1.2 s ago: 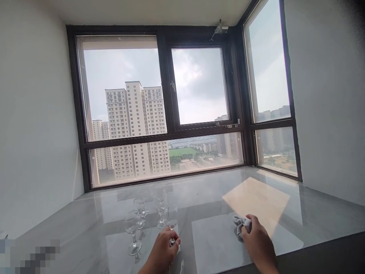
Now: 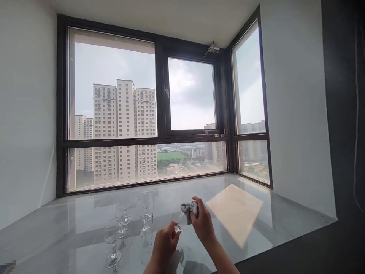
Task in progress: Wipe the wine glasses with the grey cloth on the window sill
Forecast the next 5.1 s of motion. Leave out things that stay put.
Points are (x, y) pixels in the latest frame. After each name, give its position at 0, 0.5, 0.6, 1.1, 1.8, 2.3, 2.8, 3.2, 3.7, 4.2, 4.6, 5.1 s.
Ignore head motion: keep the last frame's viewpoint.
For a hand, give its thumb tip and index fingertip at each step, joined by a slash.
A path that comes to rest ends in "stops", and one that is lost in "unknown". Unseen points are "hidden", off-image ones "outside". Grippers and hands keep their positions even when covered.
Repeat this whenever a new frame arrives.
grey cloth: (189, 210) (193, 229) (192, 229) (190, 232) (190, 233) (190, 231) (190, 234) (190, 234) (177, 239) (175, 238) (179, 228) (182, 221)
clear wine glass: (182, 221) (181, 226) (180, 225) (175, 221) (173, 225) (173, 223) (174, 220) (176, 212) (176, 210) (177, 209) (187, 204) (190, 200)
clear wine glass: (145, 220) (145, 220) (145, 220) (145, 220) (145, 220) (145, 220) (145, 220) (145, 220) (146, 220) (148, 221) (150, 216) (157, 214)
left hand: (176, 231)/(178, 227) (175, 227)/(175, 232) (175, 227)/(174, 233) (175, 226)/(172, 233) (173, 226)/(173, 229) (172, 228)/(169, 232) (171, 231)/(174, 235) (158, 225)/(161, 222) (149, 224)/(139, 217) (148, 224)/(146, 218) (148, 225)/(148, 219) (154, 225)/(155, 217)
right hand: (194, 212)/(192, 200) (194, 227)/(198, 216) (193, 228)/(196, 216) (193, 232)/(194, 216) (192, 233)/(193, 216) (193, 233)/(193, 216) (193, 233)/(194, 216) (192, 232)/(193, 217) (185, 245)/(177, 223) (180, 241)/(174, 223) (184, 227)/(181, 215) (187, 220)/(185, 210)

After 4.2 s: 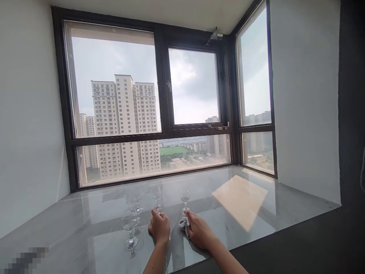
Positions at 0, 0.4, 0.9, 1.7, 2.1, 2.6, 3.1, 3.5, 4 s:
grey cloth: (185, 225) (188, 217) (190, 210) (190, 215) (200, 210) (194, 215) (192, 218) (184, 228) (181, 229)
clear wine glass: (185, 200) (194, 195) (197, 192) stops
clear wine glass: (159, 211) (160, 207) (166, 205) (182, 217) (185, 214) (182, 212) (182, 207) (185, 204) (184, 203)
left hand: (159, 214)/(157, 209) (159, 215)/(158, 209) (164, 214)/(165, 207) (176, 222)/(183, 213) (177, 218)/(182, 214) (179, 214)/(180, 218) (178, 219)/(182, 217) (171, 217)/(178, 217) (166, 214)/(169, 211)
right hand: (190, 228)/(183, 212) (193, 216)/(189, 205) (195, 210)/(192, 201) (195, 216)/(193, 204) (201, 211)/(204, 202) (195, 213)/(198, 202) (193, 217)/(195, 205) (191, 236)/(182, 213) (191, 235)/(181, 217)

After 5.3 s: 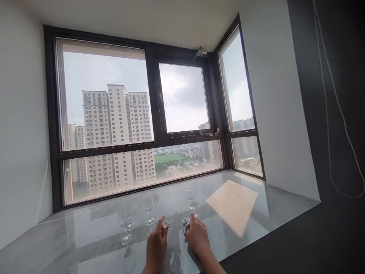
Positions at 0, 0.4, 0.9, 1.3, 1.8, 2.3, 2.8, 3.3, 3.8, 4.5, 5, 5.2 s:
clear wine glass: (168, 215) (165, 217) (172, 224) (177, 234) (175, 225) (169, 219) (166, 220) (169, 221) (168, 228) (172, 225) stops
clear wine glass: (125, 226) (125, 226) (125, 226) (125, 226) (125, 226) (125, 226) (125, 226) (125, 226) (125, 226) (125, 226) (119, 234) (123, 232)
left hand: (166, 226)/(165, 218) (164, 227)/(163, 221) (162, 235)/(166, 223) (166, 240)/(173, 231) (166, 234)/(170, 228) (164, 231)/(168, 233) (164, 229)/(166, 231) (170, 231)/(167, 236) (171, 231)/(168, 235) (170, 232)/(169, 232) (123, 230)/(112, 228) (128, 230)/(125, 227)
right hand: (192, 226)/(191, 214) (189, 235)/(185, 216) (187, 236)/(184, 217) (190, 233)/(185, 217) (194, 226)/(191, 212) (192, 228)/(190, 213) (192, 228)/(191, 214) (193, 229)/(191, 213) (193, 229)/(191, 214) (193, 229)/(191, 214) (192, 232)/(189, 217) (191, 234)/(188, 219)

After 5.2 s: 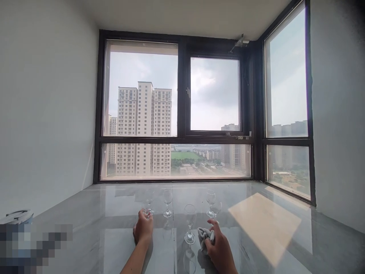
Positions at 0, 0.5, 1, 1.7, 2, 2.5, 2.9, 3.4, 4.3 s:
grey cloth: (205, 238) (185, 250) (183, 247) (207, 244) (206, 245) (184, 237) (179, 240) (181, 230) (190, 229)
clear wine glass: (190, 223) (189, 220) (191, 219) (222, 224) stops
clear wine glass: (144, 215) (146, 213) (147, 211) (148, 214) (150, 210) (165, 211) (167, 213) (173, 222) (179, 223)
left hand: (148, 213)/(145, 210) (148, 215)/(148, 212) (148, 215)/(149, 212) (148, 217)/(150, 213) (150, 217)/(152, 213) (160, 220)/(165, 212) (163, 220)/(166, 214) (164, 224)/(171, 216) (173, 221)/(169, 231)
right hand: (210, 237)/(207, 222) (192, 257)/(184, 230) (188, 252)/(185, 231) (210, 245)/(209, 232) (211, 244)/(210, 232) (190, 239)/(188, 222) (186, 251)/(182, 225) (187, 243)/(185, 219) (192, 240)/(194, 220)

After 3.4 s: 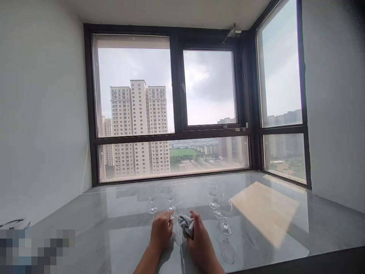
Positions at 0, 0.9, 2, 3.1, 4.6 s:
grey cloth: (186, 225) (195, 222) (246, 223) (250, 225) (249, 226)
clear wine glass: (177, 218) (183, 218) (199, 203) (202, 196) (202, 196)
clear wine glass: (171, 197) (171, 197) (171, 197) (170, 199) (195, 217)
left hand: (169, 220)/(174, 212) (177, 217)/(174, 226) (200, 210)/(200, 213) (173, 199)/(167, 194) (190, 224)/(191, 222)
right hand: (193, 236)/(189, 214) (197, 233)/(199, 213) (255, 232)/(251, 217) (254, 230)/(254, 218) (256, 230)/(255, 221)

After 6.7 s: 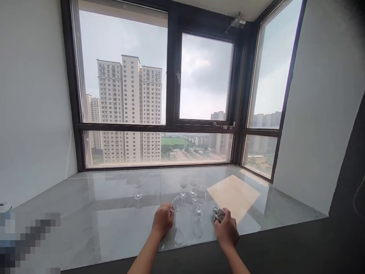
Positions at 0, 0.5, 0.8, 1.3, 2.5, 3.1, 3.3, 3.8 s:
grey cloth: (218, 215) (218, 213) (218, 212) (217, 212) (218, 212) (218, 212) (216, 213) (210, 218)
clear wine glass: (177, 204) (175, 207) (174, 207) (186, 194) stops
clear wine glass: (138, 189) (138, 189) (138, 189) (138, 189) (137, 188) (151, 193) (163, 195) (161, 194)
left hand: (170, 210)/(173, 212) (172, 207)/(174, 207) (173, 208)/(175, 202) (186, 202)/(185, 198) (139, 191)/(129, 188) (155, 196)/(154, 196) (166, 201)/(164, 199) (161, 201)/(162, 199)
right hand: (221, 216)/(224, 209) (220, 216)/(223, 210) (221, 216)/(222, 210) (221, 215)/(222, 210) (221, 215)/(223, 210) (224, 218)/(221, 209) (222, 217)/(220, 208) (217, 212)/(214, 212)

